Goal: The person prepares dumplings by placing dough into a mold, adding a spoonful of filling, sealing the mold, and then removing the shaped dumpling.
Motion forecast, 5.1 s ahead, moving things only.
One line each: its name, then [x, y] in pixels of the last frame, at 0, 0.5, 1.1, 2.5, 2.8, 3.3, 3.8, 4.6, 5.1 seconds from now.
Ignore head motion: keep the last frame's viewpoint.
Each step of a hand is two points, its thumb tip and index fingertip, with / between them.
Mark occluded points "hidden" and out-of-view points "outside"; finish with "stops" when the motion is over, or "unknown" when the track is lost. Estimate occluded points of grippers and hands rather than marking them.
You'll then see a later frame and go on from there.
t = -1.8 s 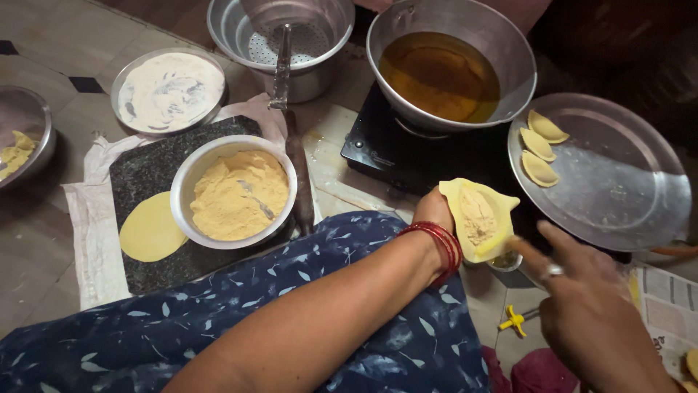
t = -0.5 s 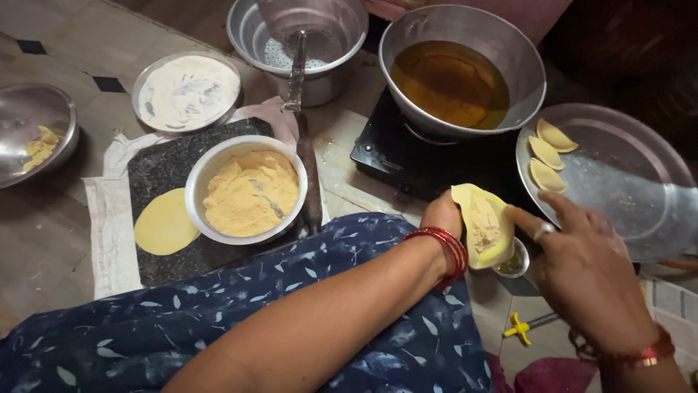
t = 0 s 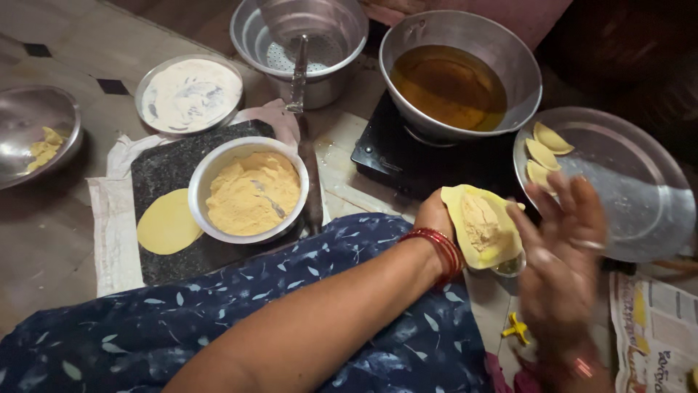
green dumpling mold: hidden hidden [385, 177] [265, 170] [272, 189] [294, 253] [201, 214] [199, 221] [230, 210]
filled yellow dumpling: [482, 226] [470, 212] [395, 162] [273, 156] [264, 164] hidden hidden hidden hidden
yellow dough trimming: hidden hidden hidden [345, 159] [349, 151] [329, 182] [197, 22] [63, 146] [63, 146]
left hand: [455, 187]/[488, 189] [431, 181]/[462, 182] [370, 151]/[368, 143] [244, 161]/[256, 155] [254, 176]/[272, 168] [285, 243]/[309, 228] [180, 205]/[200, 195] [184, 205]/[207, 190] [215, 199]/[229, 193]
right hand: [526, 256]/[563, 182] [423, 235]/[466, 141] [387, 193]/[458, 131] [274, 196]/[322, 119] [288, 171]/[335, 109] [284, 186]/[280, 152] [48, 1]/outside [176, 192]/[157, 148] [248, 188]/[243, 185]

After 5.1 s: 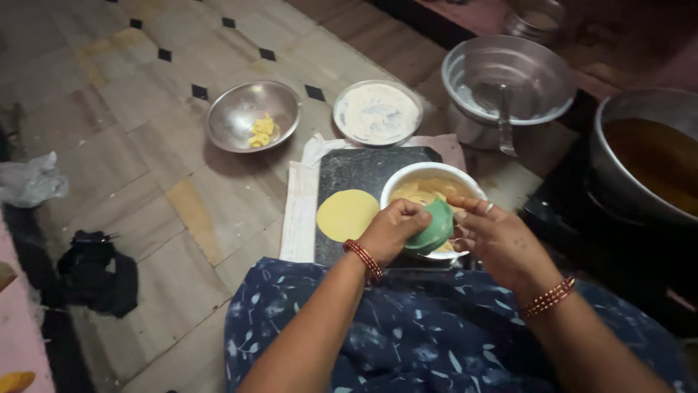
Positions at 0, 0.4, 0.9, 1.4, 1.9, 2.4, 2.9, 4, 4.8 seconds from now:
green dumpling mold: [432, 226] [448, 233] [443, 222] [477, 201] [438, 178] [419, 195] [436, 199] [405, 191] [299, 165]
filled yellow dumpling: hidden hidden [458, 228] [477, 218] [495, 208] outside outside outside hidden
left hand: [428, 213]/[429, 210] [446, 266]/[443, 227] [426, 222]/[442, 217] [497, 224]/[472, 205] [443, 176]/[434, 169] [390, 190]/[419, 188] [421, 199]/[438, 189] [383, 196]/[406, 169] [271, 163]/[288, 145]
right hand: [462, 214]/[449, 208] [473, 220]/[467, 205] [484, 222]/[470, 208] [482, 214]/[466, 202] [513, 204]/[483, 197] outside outside outside [373, 188]/[369, 188]

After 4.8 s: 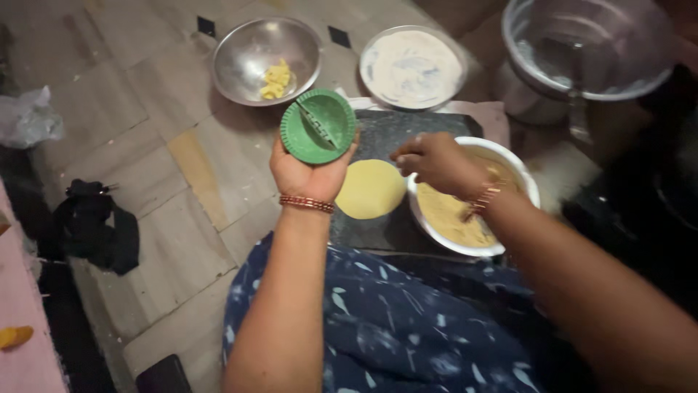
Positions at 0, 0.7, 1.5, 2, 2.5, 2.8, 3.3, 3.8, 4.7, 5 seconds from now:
green dumpling mold: [318, 127] [315, 115] [314, 113] [325, 121] [412, 167] hidden hidden hidden hidden hidden
round yellow dough wrapper: [370, 189] [370, 189] [366, 198] [377, 185] [399, 133] [425, 181] [456, 210] [404, 174] [400, 173] [397, 170]
small steel spoon: [475, 210] [475, 210] [475, 210] [475, 210] [475, 210] [475, 210] [475, 210] [475, 210] [459, 190] [460, 194]
left hand: [287, 120]/[308, 100] [283, 108]/[302, 86] [283, 110]/[299, 88] [295, 116]/[314, 93] [390, 140]/[420, 133] [405, 147]/[448, 139] [436, 162]/[478, 161] [376, 142]/[418, 136] [376, 148]/[405, 136] [374, 147]/[400, 134]
right hand: [403, 161]/[397, 159] [381, 156]/[383, 157] [358, 162]/[373, 158] [381, 172]/[382, 170] [432, 156]/[424, 143] [464, 177]/[460, 159] [453, 152]/[453, 157] [490, 202]/[490, 198] [466, 205]/[474, 201] [471, 189]/[474, 183]

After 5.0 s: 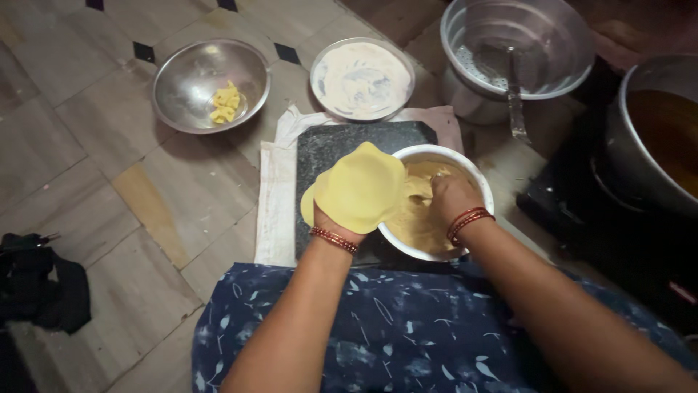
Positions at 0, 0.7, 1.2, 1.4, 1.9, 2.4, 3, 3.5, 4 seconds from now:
round yellow dough wrapper: [361, 188] [359, 187] [361, 184] [383, 191] [398, 182] [377, 181] [368, 178] [387, 191] [392, 188]
small steel spoon: [425, 201] [431, 202] [447, 185] [445, 175] [403, 190] [451, 193] [440, 212] [442, 185] [406, 194]
left hand: [336, 168]/[360, 153] [334, 166]/[355, 154] [342, 163]/[359, 146] [378, 169]/[398, 156] [375, 163]/[393, 153] [356, 163]/[371, 147] [348, 157]/[363, 145] [369, 169]/[385, 157] [369, 170]/[389, 159]
right hand: [435, 196]/[437, 189] [432, 212]/[430, 205] [458, 194]/[451, 192] [457, 182]/[448, 179] [413, 219]/[407, 208] [461, 198]/[454, 189] [449, 222]/[441, 214] [445, 196]/[438, 189] [418, 218]/[407, 199]

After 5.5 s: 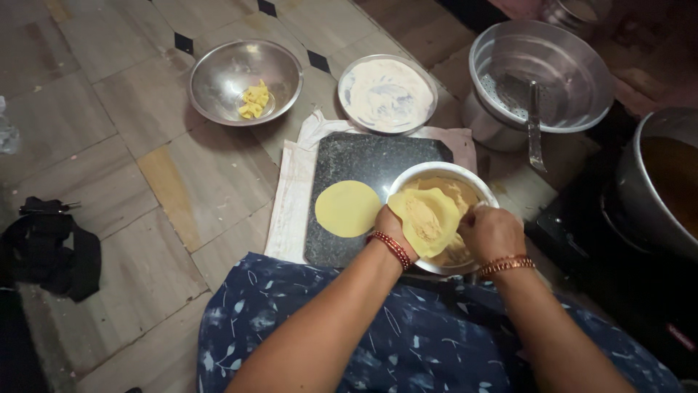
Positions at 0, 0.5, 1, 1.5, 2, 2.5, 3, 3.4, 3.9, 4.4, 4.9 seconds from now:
round yellow dough wrapper: [424, 221] [432, 230] [434, 223] [400, 205] [403, 206] [391, 199] [391, 199] [398, 204] [405, 206] [407, 208] [423, 221]
small steel spoon: [464, 223] [455, 228] [447, 234] [440, 239] [444, 223] [457, 217] [467, 211] [456, 198] [423, 210] [472, 211] hidden
left hand: [408, 193]/[428, 187] [423, 196]/[444, 193] [417, 195]/[438, 190] [387, 179]/[403, 179] [388, 181]/[405, 179] [378, 173]/[393, 170] [375, 175]/[389, 171] [383, 180]/[399, 176] [386, 182]/[404, 177] [390, 183]/[408, 178] [406, 190]/[427, 186]
right hand: [459, 225]/[465, 223] [451, 212]/[442, 176] [470, 225]/[452, 190] [460, 240]/[462, 238] [452, 224]/[446, 219] [467, 221]/[463, 221] [481, 218]/[476, 218] [477, 210]/[471, 210] [438, 231]/[441, 222] [475, 214]/[480, 208] [457, 212]/[453, 175]

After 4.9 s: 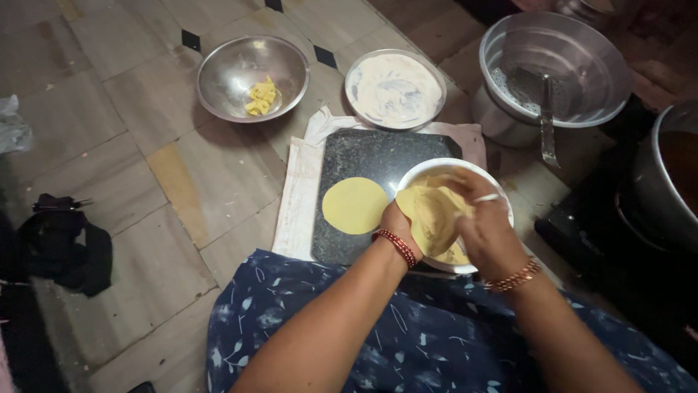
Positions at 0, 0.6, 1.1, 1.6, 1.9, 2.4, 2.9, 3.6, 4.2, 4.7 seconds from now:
round yellow dough wrapper: [432, 218] [425, 221] [414, 201] [670, 307] outside outside outside outside outside outside
left hand: [414, 187]/[435, 183] [413, 188]/[430, 183] [396, 174]/[420, 170] [673, 257]/outside outside outside outside outside outside outside
right hand: [467, 209]/[462, 172] [443, 233]/[429, 199] [484, 243]/[482, 216] outside outside/[675, 384] outside outside outside outside outside

